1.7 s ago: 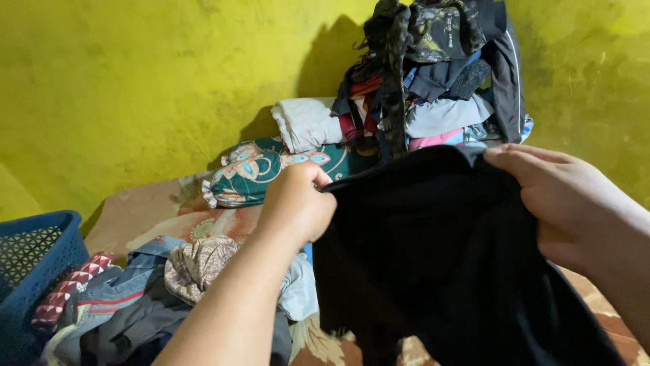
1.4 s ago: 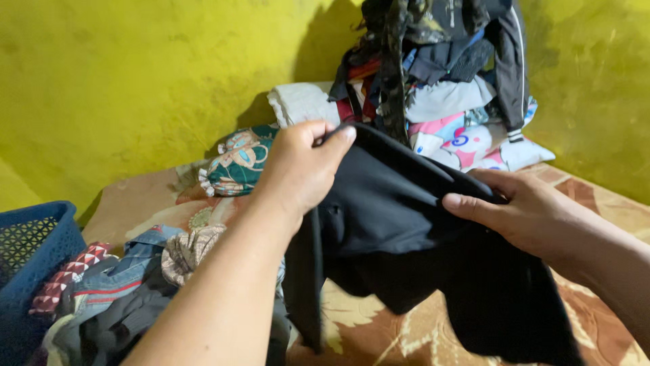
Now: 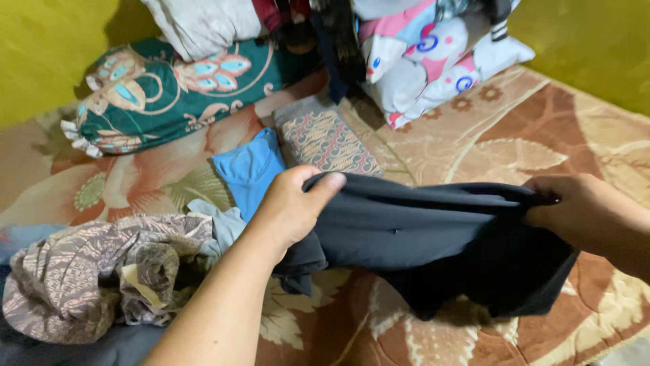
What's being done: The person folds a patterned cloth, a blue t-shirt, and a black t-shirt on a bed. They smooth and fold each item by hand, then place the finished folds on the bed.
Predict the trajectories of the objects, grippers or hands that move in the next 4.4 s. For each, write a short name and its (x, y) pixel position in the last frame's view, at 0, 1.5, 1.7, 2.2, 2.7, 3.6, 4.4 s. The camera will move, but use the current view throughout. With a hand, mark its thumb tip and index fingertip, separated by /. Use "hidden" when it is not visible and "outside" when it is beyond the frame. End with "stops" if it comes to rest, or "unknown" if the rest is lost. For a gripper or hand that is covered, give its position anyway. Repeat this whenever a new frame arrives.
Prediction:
black t-shirt: (427, 239) (402, 185) (404, 191) (393, 192) (390, 201) (389, 220) (421, 226)
left hand: (341, 188)/(331, 182) (335, 234)/(333, 218) (338, 263)/(346, 249) (351, 268)/(347, 263) (340, 285)/(336, 278) (308, 295)/(300, 290) (370, 272)/(360, 258)
right hand: (527, 219)/(519, 205) (461, 196)/(461, 178) (471, 234)/(463, 208) (426, 257)/(408, 236) (423, 241)/(412, 221) (423, 269)/(414, 258) (502, 234)/(514, 223)

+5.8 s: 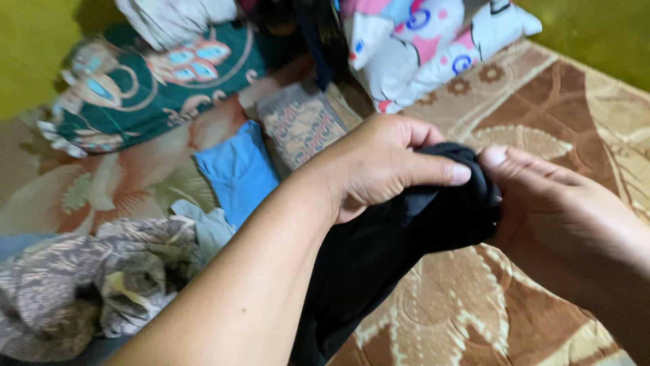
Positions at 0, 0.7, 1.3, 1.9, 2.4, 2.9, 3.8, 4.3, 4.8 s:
black t-shirt: (381, 249) (373, 183) (295, 170) (225, 149) (252, 162) (362, 237) (345, 164) (397, 203) (390, 206)
left hand: (461, 178)/(456, 171) (403, 39)/(413, 20) outside unknown
right hand: (497, 158)/(464, 167) outside (351, 120)/(343, 140) (375, 268)/(387, 252) (487, 179)/(484, 175) (444, 214)/(436, 207) (424, 172)/(408, 154) (494, 229)/(476, 209) (426, 273)/(401, 247)

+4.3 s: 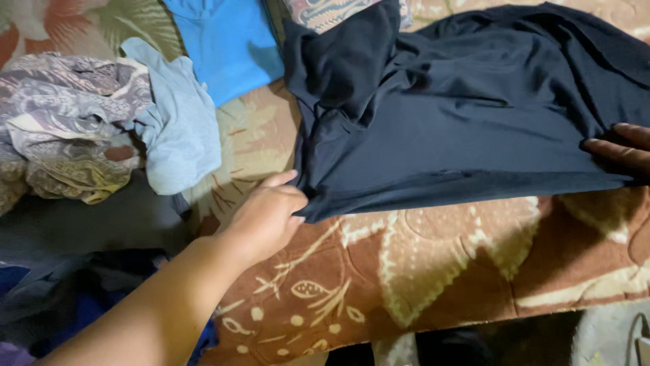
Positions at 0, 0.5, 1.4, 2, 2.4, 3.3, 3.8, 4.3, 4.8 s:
black t-shirt: (467, 117) (461, 124) (439, 163) (412, 187) (405, 190) (384, 184) (395, 164) (404, 164) (394, 153)
left hand: (298, 217)/(298, 212) (303, 227)/(316, 214) (305, 163)/(284, 152) (300, 117)/(300, 111) (289, 158)/(295, 143) (236, 176)/(234, 160) (329, 285)/(331, 277) (322, 292)/(324, 283) (294, 264)/(293, 267)
right hand: (597, 176)/(580, 140) (477, 224)/(450, 182) (371, 292)/(348, 249) (336, 309)/(312, 280) (334, 310)/(315, 291) (325, 328)/(297, 310) (410, 264)/(399, 245) (460, 237)/(446, 216) (465, 206)/(459, 193)

